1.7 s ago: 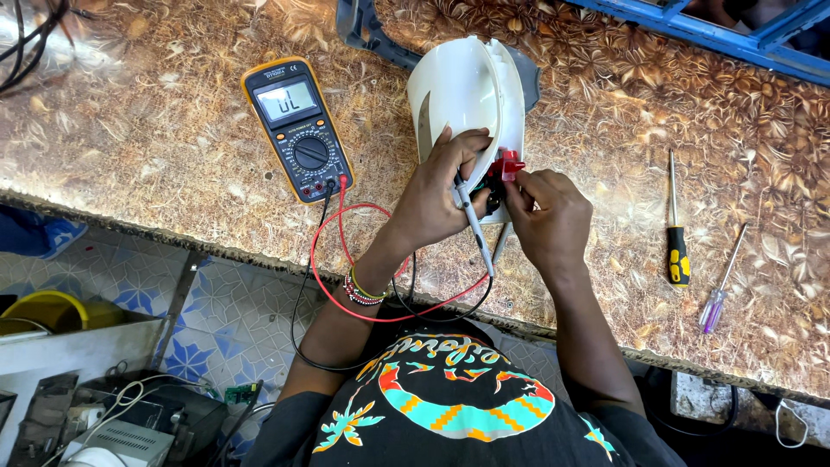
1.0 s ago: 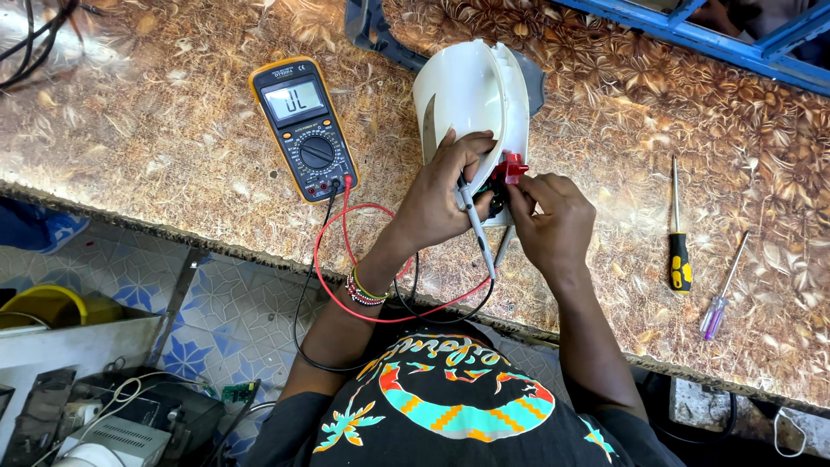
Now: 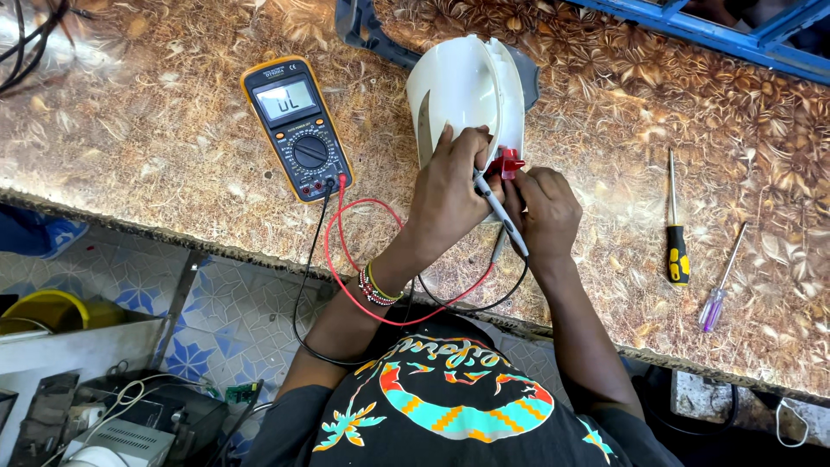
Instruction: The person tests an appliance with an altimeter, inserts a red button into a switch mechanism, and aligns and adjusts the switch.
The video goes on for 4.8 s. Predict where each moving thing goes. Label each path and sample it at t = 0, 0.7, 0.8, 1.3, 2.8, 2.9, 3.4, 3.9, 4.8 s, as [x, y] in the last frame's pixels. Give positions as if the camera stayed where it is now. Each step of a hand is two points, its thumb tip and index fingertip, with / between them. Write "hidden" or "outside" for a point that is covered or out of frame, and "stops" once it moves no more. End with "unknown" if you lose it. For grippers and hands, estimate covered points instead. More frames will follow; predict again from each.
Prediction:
red switch button: [507, 163] [498, 168] [499, 167] [502, 168] [489, 166] [489, 168] [508, 169] [516, 164] [515, 165]
grey test probe with black lead: [501, 214] [488, 214] [490, 215] [487, 221] [481, 217] [484, 218] [462, 230] [472, 237] [483, 246]
left hand: [496, 179]/[480, 165] [488, 180]/[470, 165] [488, 179]/[472, 166] [488, 181]/[470, 167] [476, 182]/[456, 171] [476, 182]/[457, 171] [475, 182]/[455, 175] [488, 187]/[464, 188] [496, 194]/[480, 214]
right hand: [509, 176]/[513, 177] [504, 177]/[505, 182] [504, 177]/[507, 183] [505, 176]/[512, 185] [497, 175]/[502, 182] [498, 175]/[502, 182] [490, 208]/[503, 188] [495, 197]/[501, 181] [506, 196]/[506, 179]

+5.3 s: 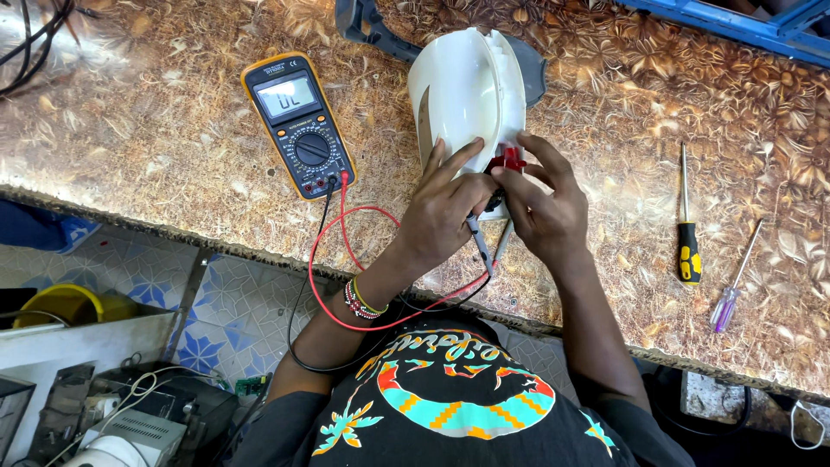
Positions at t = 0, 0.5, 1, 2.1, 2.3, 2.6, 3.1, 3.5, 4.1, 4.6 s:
red switch button: [508, 162] [511, 164] [507, 169] [505, 175] [507, 177] [509, 176] [498, 175] stops
left hand: [486, 192]/[477, 211] [485, 193]/[470, 218] [485, 195]/[464, 216] [485, 175]/[468, 170] [486, 173]/[469, 172] [491, 177]/[472, 170] [474, 176]/[463, 167] [471, 174]/[461, 173] [472, 169]/[468, 173] [476, 203]/[457, 175]
right hand: [504, 175]/[499, 164] [510, 178]/[488, 170] [502, 180]/[487, 177] [489, 172]/[492, 151] [493, 172]/[494, 152] [497, 170]/[497, 151] [493, 169]/[481, 153] [494, 171]/[483, 156] [498, 176]/[490, 161] [490, 190]/[501, 151]

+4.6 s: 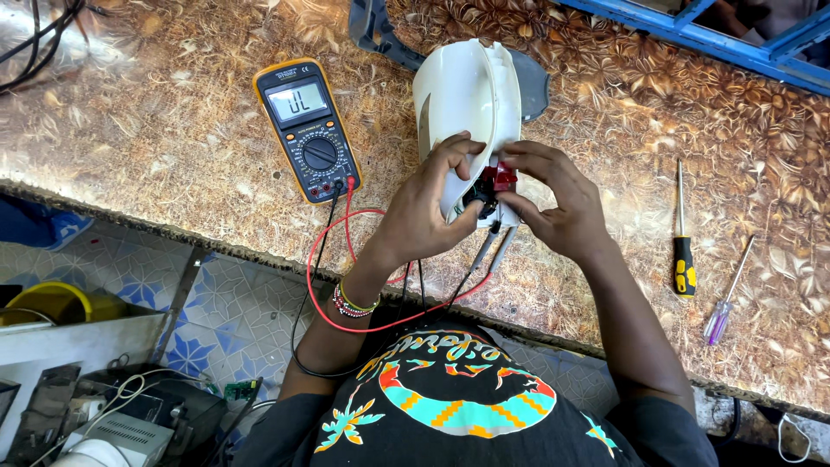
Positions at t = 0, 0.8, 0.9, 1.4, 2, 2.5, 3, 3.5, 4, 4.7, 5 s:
white plastic kettle body: [468, 119] [459, 126] [460, 124] [460, 124] [463, 126] [464, 127] [451, 130] [443, 135] [449, 125] [425, 137] [443, 132]
red switch button: [504, 178] [483, 174] [483, 172] [487, 170] [490, 172] [492, 173] [477, 176] [469, 176] [473, 169] [500, 152] [497, 158]
left hand: [482, 206]/[465, 178] [455, 196]/[451, 183] [455, 192]/[452, 183] [460, 189]/[456, 185] [464, 189]/[464, 185] [459, 219]/[466, 186] [444, 206]/[452, 186] [440, 205]/[441, 190] [449, 158]/[444, 118] [478, 67]/[476, 68] [478, 73]/[482, 64]
right hand: [496, 194]/[508, 156] [522, 223]/[533, 205] [512, 217]/[521, 207] [467, 220]/[491, 185] [456, 230]/[491, 177] [472, 236]/[496, 187] [446, 240]/[478, 180] [436, 240]/[471, 175] [445, 227]/[474, 168] [501, 205]/[509, 171] [502, 180]/[507, 147]

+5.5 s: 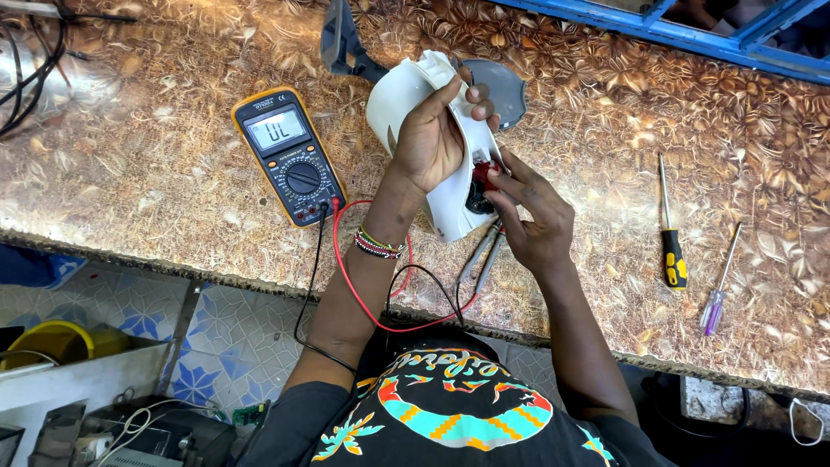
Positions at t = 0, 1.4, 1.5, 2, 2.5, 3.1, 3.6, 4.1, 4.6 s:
right hand: [488, 195]/[493, 173] [507, 169]/[489, 155] [505, 168]/[489, 152] [510, 163]/[492, 151] [508, 164]/[491, 146] [505, 154]/[487, 140] [498, 165]/[485, 142] [491, 175]/[482, 156] [487, 179]/[479, 154]

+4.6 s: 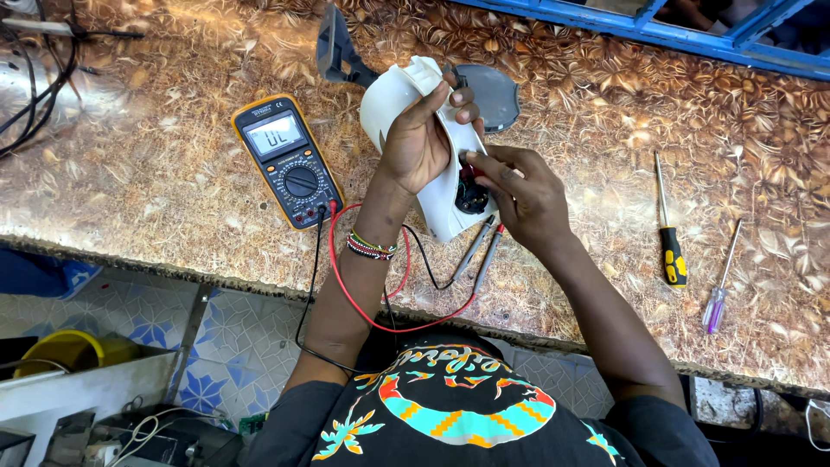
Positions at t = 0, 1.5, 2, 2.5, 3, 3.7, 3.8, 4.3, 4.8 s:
right hand: [481, 178]/[473, 153] [464, 218]/[451, 194] [461, 208]/[468, 191] [461, 204]/[461, 185] [479, 206]/[473, 188] [463, 210]/[461, 188] [464, 211]/[461, 188] [486, 186]/[477, 161] [489, 171]/[472, 163]

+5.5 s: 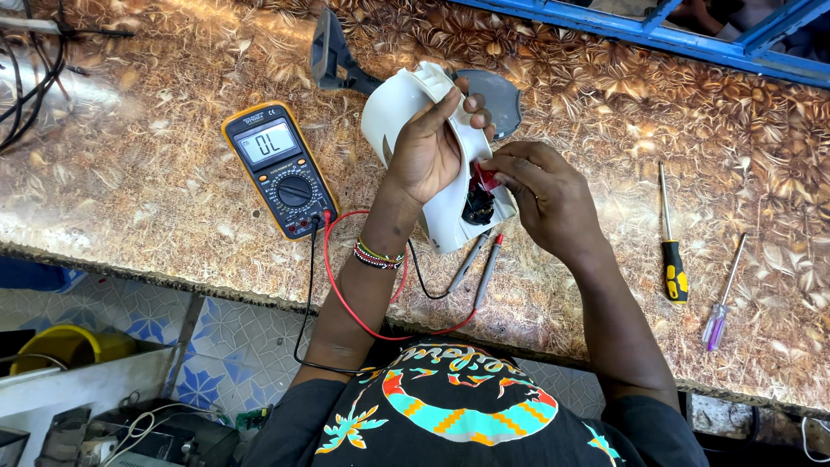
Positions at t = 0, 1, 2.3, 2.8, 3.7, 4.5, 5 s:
red switch button: [485, 176] [485, 176] [481, 186] [485, 184] [483, 181] [467, 199] [466, 199]
left hand: [457, 93]/[466, 87] [457, 94]/[465, 88] [454, 95]/[463, 89] [456, 96]/[462, 90] [453, 96]/[462, 89] [429, 109]/[444, 97] [429, 111]/[445, 98]
right hand: [502, 175]/[485, 163] [503, 174]/[485, 162] [495, 196]/[488, 178] [478, 224]/[482, 201] [494, 208]/[507, 181] [485, 217]/[470, 210] [487, 215]/[467, 207]

